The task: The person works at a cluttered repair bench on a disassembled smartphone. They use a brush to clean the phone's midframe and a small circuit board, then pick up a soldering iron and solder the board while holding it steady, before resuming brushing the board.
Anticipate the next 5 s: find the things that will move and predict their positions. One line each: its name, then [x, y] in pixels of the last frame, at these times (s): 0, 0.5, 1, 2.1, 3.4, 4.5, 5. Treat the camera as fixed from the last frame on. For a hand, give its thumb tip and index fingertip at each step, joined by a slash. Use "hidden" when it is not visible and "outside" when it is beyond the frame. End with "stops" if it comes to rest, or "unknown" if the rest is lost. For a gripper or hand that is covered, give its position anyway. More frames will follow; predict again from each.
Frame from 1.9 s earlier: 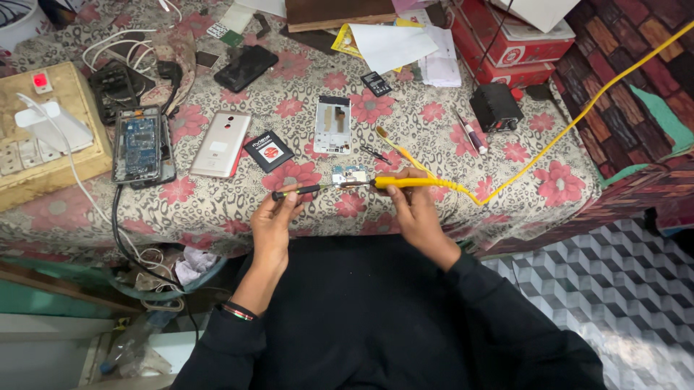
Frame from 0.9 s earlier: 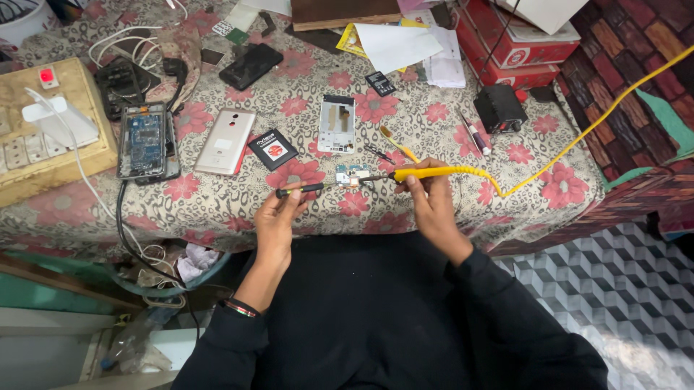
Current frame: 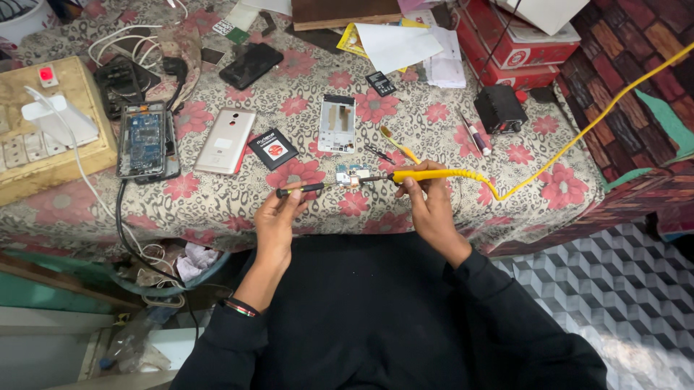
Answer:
yellow soldering iron: [411, 175] [401, 178] [395, 176] [391, 178] [554, 132] [538, 122] [538, 122]
black and yellow screwdriver: [303, 190] [304, 189] [303, 190] [304, 189] [299, 196] [317, 192] [323, 189]
left hand: [296, 191]/[302, 184] [298, 191]/[302, 184] [297, 192]/[302, 184] [298, 192]/[303, 185] [291, 199]/[296, 192] [311, 196]/[316, 188] [321, 199]/[322, 187]
right hand: [409, 180]/[416, 170] [397, 183]/[403, 173] [391, 180]/[398, 172] [386, 185]/[393, 174] [550, 124]/[569, 117] [494, 155]/[532, 133] [394, 180]/[391, 163]

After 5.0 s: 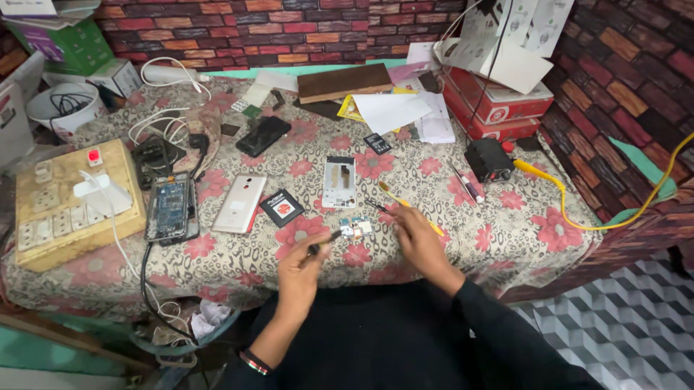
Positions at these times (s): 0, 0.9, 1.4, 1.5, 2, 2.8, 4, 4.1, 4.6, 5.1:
black and yellow screwdriver: [329, 239] [312, 230] [313, 230] [314, 230] [312, 232] hidden [399, 209] [403, 210] stops
yellow toothbrush: [404, 204] [404, 204] [404, 204] [404, 204] [404, 204] [404, 204] [404, 204] [404, 204] [387, 225] [367, 236]
small dark metal tweezers: [376, 205] [380, 212] [369, 229] [369, 231] [377, 214] stops
left hand: [327, 249]/[328, 237] [308, 246]/[310, 233] [310, 253]/[312, 237] [311, 253]/[313, 238] [313, 254]/[316, 239] [345, 286]/[355, 269] [347, 274]/[347, 243] stops
right hand: [397, 228]/[393, 211] [394, 219]/[391, 211] [385, 234]/[377, 227] [383, 238]/[376, 232] [392, 221]/[389, 215] [360, 272]/[344, 251] [407, 222]/[408, 209] [416, 219]/[412, 208] [405, 243]/[397, 227] [383, 251]/[370, 236]

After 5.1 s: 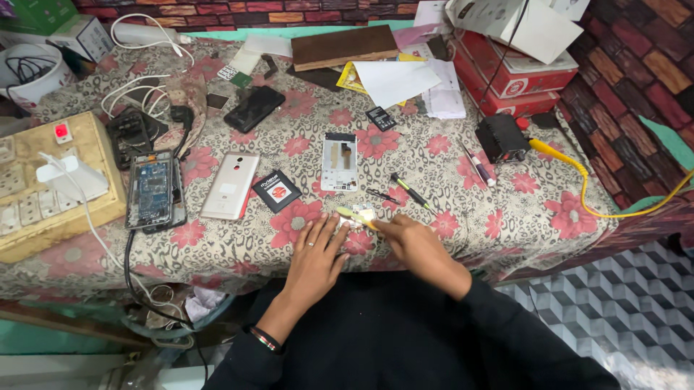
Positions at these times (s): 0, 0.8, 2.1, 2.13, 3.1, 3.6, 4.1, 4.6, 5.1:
yellow toothbrush: [371, 224] [392, 223] [402, 232] [405, 230] [401, 217] [395, 222] [401, 218] [376, 227] [375, 222]
right hand: [385, 235]/[372, 219] [406, 233]/[394, 218] [418, 239]/[407, 225] [421, 239]/[409, 225] [414, 226]/[406, 212] [413, 232]/[399, 214] [421, 230]/[409, 213] [392, 237]/[382, 221] [384, 232]/[378, 217]

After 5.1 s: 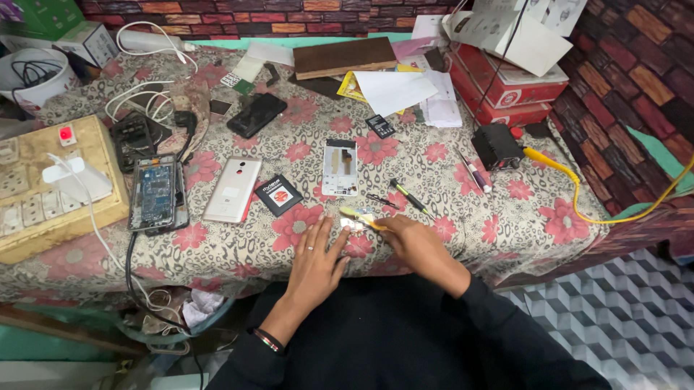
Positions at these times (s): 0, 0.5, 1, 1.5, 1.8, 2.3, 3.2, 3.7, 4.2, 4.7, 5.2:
yellow toothbrush: [375, 225] [386, 236] [378, 241] [375, 236] [378, 242] [382, 240] [377, 233] [375, 233] [375, 233] [373, 224] [380, 223]
left hand: [347, 258]/[346, 228] [346, 257]/[336, 222] [348, 257]/[333, 217] [347, 258]/[333, 212] [346, 259]/[341, 218] [346, 261]/[339, 219] [346, 259]/[337, 225] stops
right hand: [382, 236]/[376, 222] [398, 243]/[389, 232] [392, 248]/[380, 237] [391, 249]/[378, 235] [394, 254]/[377, 238] [400, 250]/[384, 239] [395, 245]/[380, 230] [392, 248]/[379, 230] [393, 252]/[379, 231] [389, 241]/[375, 221] [395, 236]/[381, 218]

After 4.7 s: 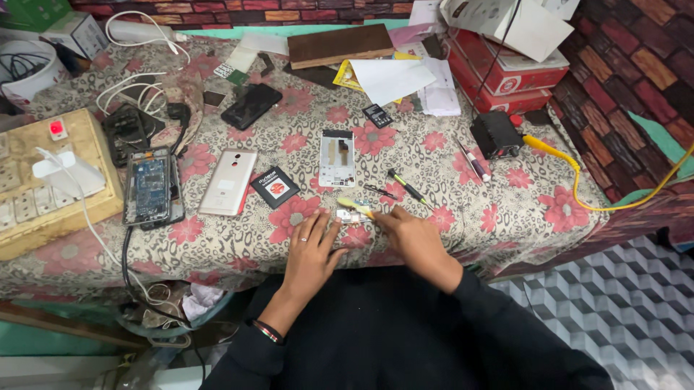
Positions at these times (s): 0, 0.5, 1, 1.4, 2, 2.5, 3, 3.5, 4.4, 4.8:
yellow toothbrush: [372, 216] [378, 214] [384, 222] [391, 222] [398, 219] [389, 223] [380, 223] [375, 228] [390, 215] [392, 213]
left hand: [345, 251]/[338, 221] [344, 250]/[337, 219] [344, 251]/[337, 220] [344, 251]/[337, 220] [352, 233]/[348, 212] [339, 221]/[337, 214] [325, 214]/[323, 210] [330, 215]/[326, 211] [337, 258]/[322, 230] outside
right hand: [388, 232]/[373, 212] [394, 227]/[380, 210] [399, 231]/[388, 219] [404, 229]/[393, 219] [411, 227]/[400, 215] [404, 233]/[392, 221] [394, 235]/[383, 222] [391, 240]/[379, 227] [400, 226]/[393, 212] [403, 224]/[396, 211]

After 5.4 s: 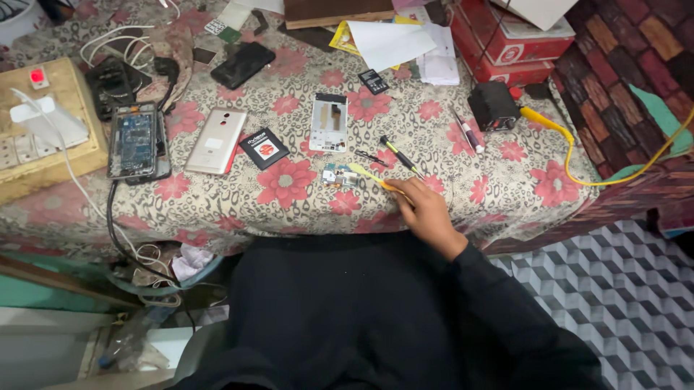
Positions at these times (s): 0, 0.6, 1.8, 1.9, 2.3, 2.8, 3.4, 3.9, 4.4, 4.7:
yellow toothbrush: [385, 184] [386, 186] [362, 191] [362, 198] [377, 190] [384, 193] [387, 192] [387, 199] [377, 191] [362, 193]
left hand: outside [382, 352]/[403, 325] [326, 224]/[322, 193] [325, 225]/[322, 194] [324, 225]/[321, 194] [323, 226]/[321, 194] [326, 224]/[324, 193] [329, 221]/[328, 191] stops
right hand: [395, 196]/[388, 181] [396, 197]/[390, 182] [379, 205]/[367, 190] [382, 209]/[365, 195] [389, 201]/[381, 189] [397, 205]/[386, 191] [399, 202]/[389, 189] [399, 209]/[391, 198] [392, 204]/[379, 189] [376, 204]/[364, 191]

